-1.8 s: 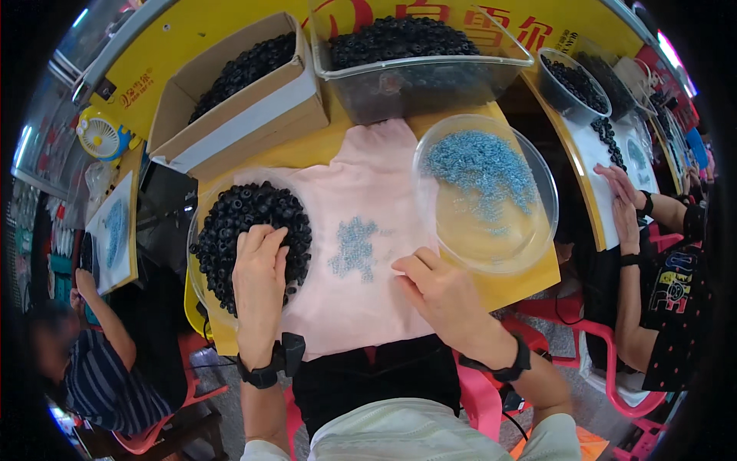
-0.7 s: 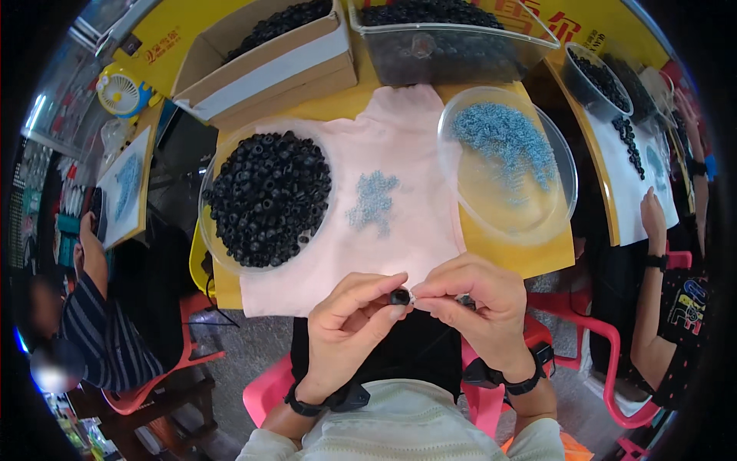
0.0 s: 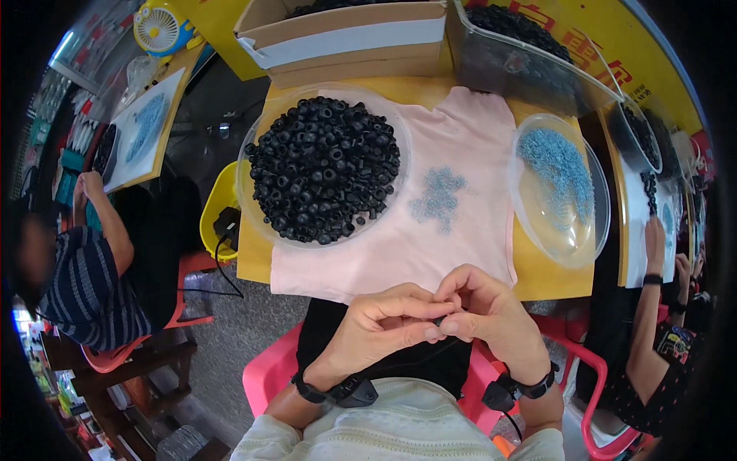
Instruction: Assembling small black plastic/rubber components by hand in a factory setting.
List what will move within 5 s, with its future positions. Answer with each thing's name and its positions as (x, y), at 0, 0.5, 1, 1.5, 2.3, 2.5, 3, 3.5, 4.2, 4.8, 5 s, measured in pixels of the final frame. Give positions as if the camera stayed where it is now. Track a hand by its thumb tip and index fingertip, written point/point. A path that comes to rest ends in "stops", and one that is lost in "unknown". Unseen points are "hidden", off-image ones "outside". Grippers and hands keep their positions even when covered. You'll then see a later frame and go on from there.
black rounded cap: (441, 333) (419, 313) (409, 324) (406, 324) (422, 307) (440, 305) (444, 306) (443, 304) (444, 315) (452, 303) (457, 303)
small black plug: hidden (358, 220) (381, 205) (443, 257) (454, 274) (461, 300) (459, 305) (458, 305) (453, 309) hidden hidden
small blue spring: (446, 309) (422, 312) (412, 323) (408, 321) (425, 305) (443, 303) hidden hidden hidden hidden hidden
left hand: (433, 336)/(449, 309) (409, 320)/(423, 303) (401, 332)/(413, 314) (398, 328)/(408, 313) (415, 315)/(423, 298) (432, 312)/(441, 293) (438, 313)/(443, 294) (438, 311)/(443, 292) (434, 311)/(446, 304) (444, 299)/(451, 291) (446, 298)/(454, 291)
right hand: (445, 323)/(436, 299) (375, 223)/(377, 215) (392, 211)/(397, 203) (462, 274)/(462, 261) (463, 280)/(459, 268) (470, 304)/(465, 287) (467, 308)/(465, 290) (469, 308)/(466, 292) (460, 314)/(456, 298) (447, 314)/(461, 277) (452, 315)/(466, 285)

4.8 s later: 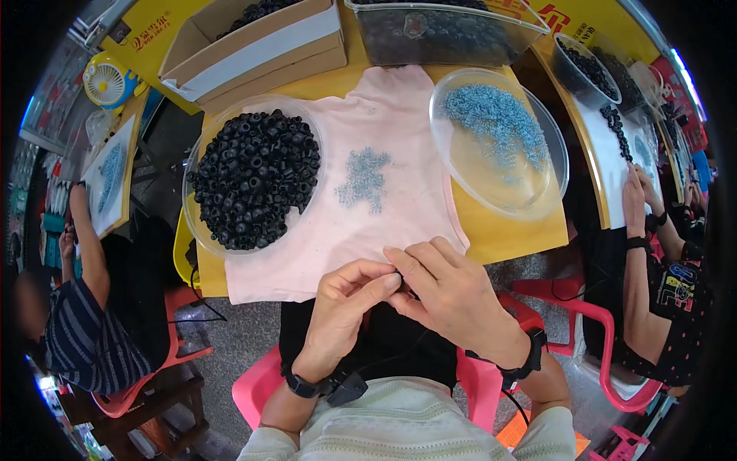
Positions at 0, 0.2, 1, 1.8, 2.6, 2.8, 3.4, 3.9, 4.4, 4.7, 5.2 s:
black rounded cap: (400, 281) (405, 280) (399, 308) (408, 292) (400, 317) (396, 298) (386, 260) hidden hidden hidden hidden
left hand: (388, 279)/(396, 269) (391, 277)/(401, 269) (394, 308)/(408, 314) (401, 297)/(416, 297) (396, 320)/(412, 321) (392, 300)/(407, 307) (384, 269)/(386, 248) (403, 268)/(407, 250) (410, 275)/(411, 253) (409, 274)/(412, 249) (437, 300)/(469, 265)
right hand: (397, 294)/(397, 251) (403, 293)/(408, 260) (407, 319)/(419, 303) (414, 302)/(404, 264) (406, 330)/(407, 302) (396, 313)/(403, 288) (404, 276)/(412, 235) (399, 215)/(400, 198) (402, 203)/(417, 170) (409, 205)/(422, 172) (414, 210)/(424, 169)

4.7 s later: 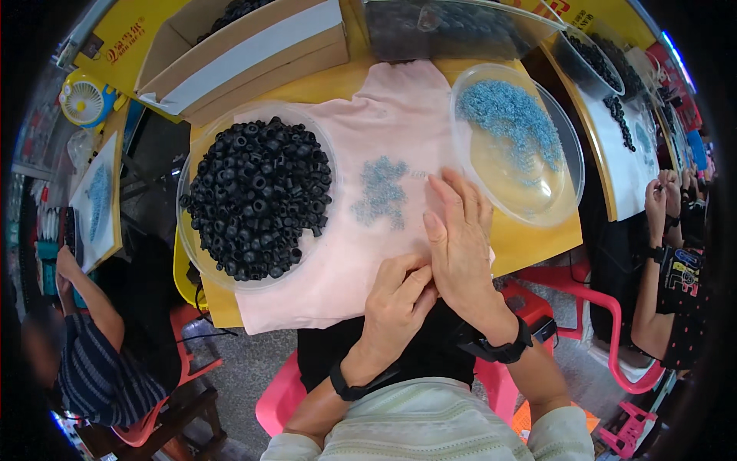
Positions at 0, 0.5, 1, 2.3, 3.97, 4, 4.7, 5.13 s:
black rounded cap: hidden hidden hidden hidden hidden hidden (424, 274) (411, 283)
left hand: (432, 288)/(435, 264) (460, 310)/(493, 277) (461, 311)/(493, 287) (446, 321)/(479, 296) (441, 288)/(451, 264) (443, 287)/(452, 263) (424, 287)/(426, 259) (408, 297)/(411, 264)
right hand: (430, 219)/(441, 182) (434, 222)/(443, 178) (438, 227)/(444, 178) (429, 236)/(438, 188) (469, 203)/(442, 188) (471, 203)/(443, 188) (457, 268)/(457, 255) (459, 270)/(460, 257)

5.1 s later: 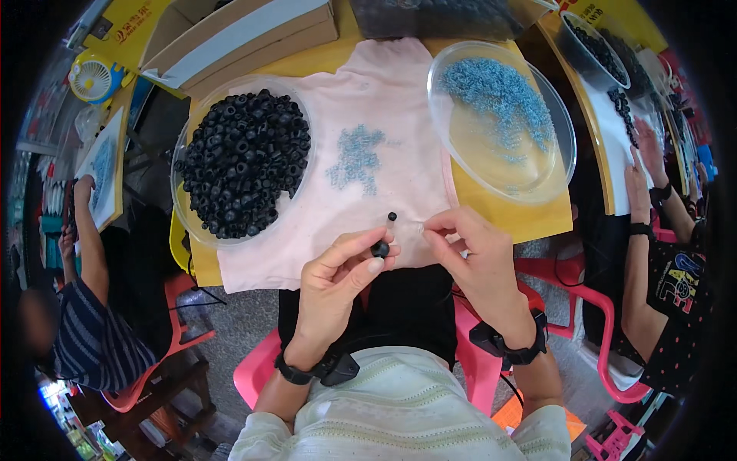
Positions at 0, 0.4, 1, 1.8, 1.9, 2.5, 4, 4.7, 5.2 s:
black rounded cap: (380, 249) (387, 269) (395, 284) (351, 252) (349, 251) (352, 258) (356, 256) (360, 256) (366, 259)
small black plug: (391, 217) (391, 217) (391, 217) (369, 238) (368, 238) (363, 255) (362, 248) stops
small blue spring: (423, 227) (402, 272) (381, 262) (355, 250) (354, 249) (356, 255) hidden hidden hidden
left hand: (377, 263)/(381, 230) (383, 285)/(386, 254) (388, 295)/(397, 271) (340, 259)/(349, 238) (339, 260)/(347, 238) (338, 267)/(348, 246) (346, 266)/(349, 248) (353, 266)/(354, 251) (352, 264)/(359, 255)
right hand: (432, 241)/(433, 227) (417, 281)/(417, 266) (405, 280)/(405, 271) (381, 246)/(366, 223) (380, 247)/(364, 222) (377, 262)/(364, 239) (374, 247)/(372, 235) (368, 251)/(368, 237) (379, 257)/(373, 237)

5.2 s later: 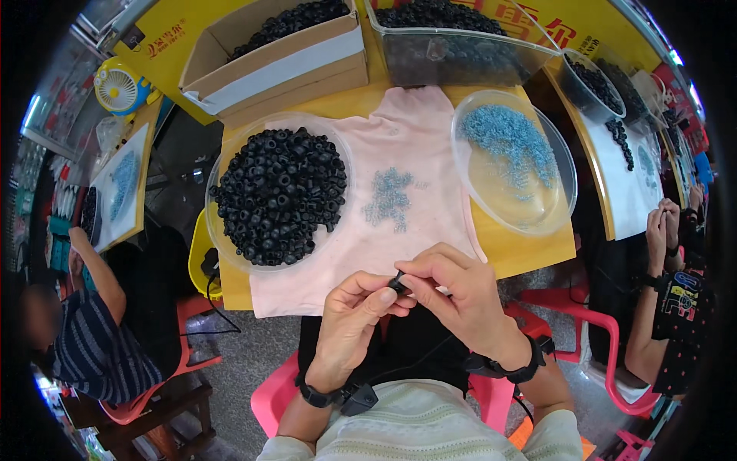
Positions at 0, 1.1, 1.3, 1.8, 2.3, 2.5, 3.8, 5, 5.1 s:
black rounded cap: (397, 286) (416, 289) (417, 288) (426, 288) (426, 280) (440, 250) (510, 6) hidden hidden
small black plug: (401, 275) (424, 278) (422, 278) hidden hidden hidden hidden hidden hidden
left hand: (385, 290)/(391, 283) (407, 296)/(410, 286) (405, 294)/(410, 287) (413, 294)/(416, 287) (423, 282)/(424, 273) (417, 286)/(417, 274) (273, 208)/(275, 193) (300, 224)/(291, 207) (308, 226)/(298, 211)
right hand: (411, 283)/(407, 266) (435, 295)/(432, 272) (435, 301)/(435, 275) (431, 298)/(435, 274) (429, 294)/(435, 263) (422, 292)/(429, 262) (495, 3)/(496, 6) (431, 200)/(432, 196) (432, 212)/(433, 204)

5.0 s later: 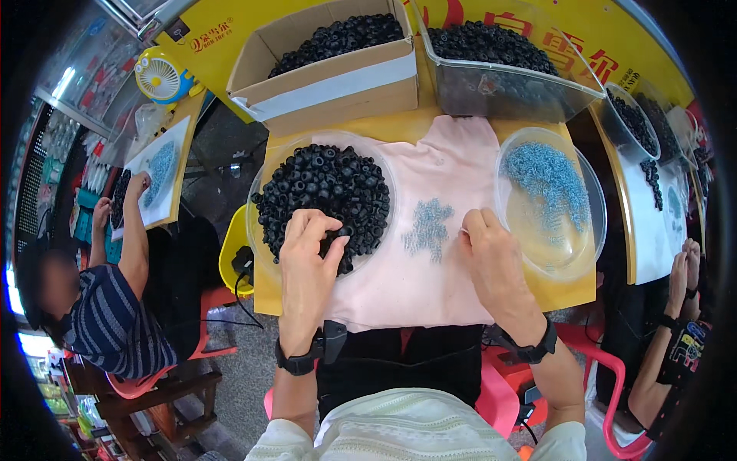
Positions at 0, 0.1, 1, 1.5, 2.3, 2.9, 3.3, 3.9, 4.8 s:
black rounded cap: (344, 232) (346, 236) (452, 336) (410, 311) (378, 320) (384, 325) (398, 332) (430, 340) (432, 325)
small blue spring: hidden hidden (464, 330) (429, 326) (379, 318) (385, 323) (398, 329) hidden hidden
small black plug: hidden hidden hidden hidden hidden (452, 279) (449, 297) (442, 336) (440, 322)
left hand: (340, 243)/(334, 226) (349, 246)/(340, 231) (442, 347)/(445, 320) (402, 319)/(411, 299) (371, 324)/(378, 311) (376, 331)/(385, 317) (389, 337)/(395, 323) (422, 351)/(426, 330) (427, 333)/(433, 317)
right hand: (468, 234)/(469, 230) (467, 246)/(469, 239) (463, 340)/(468, 318) (425, 333)/(420, 312) (374, 240)/(370, 236) (468, 286)/(470, 278) (463, 296)/(457, 280) (453, 340)/(447, 326) (449, 326)/(445, 311)

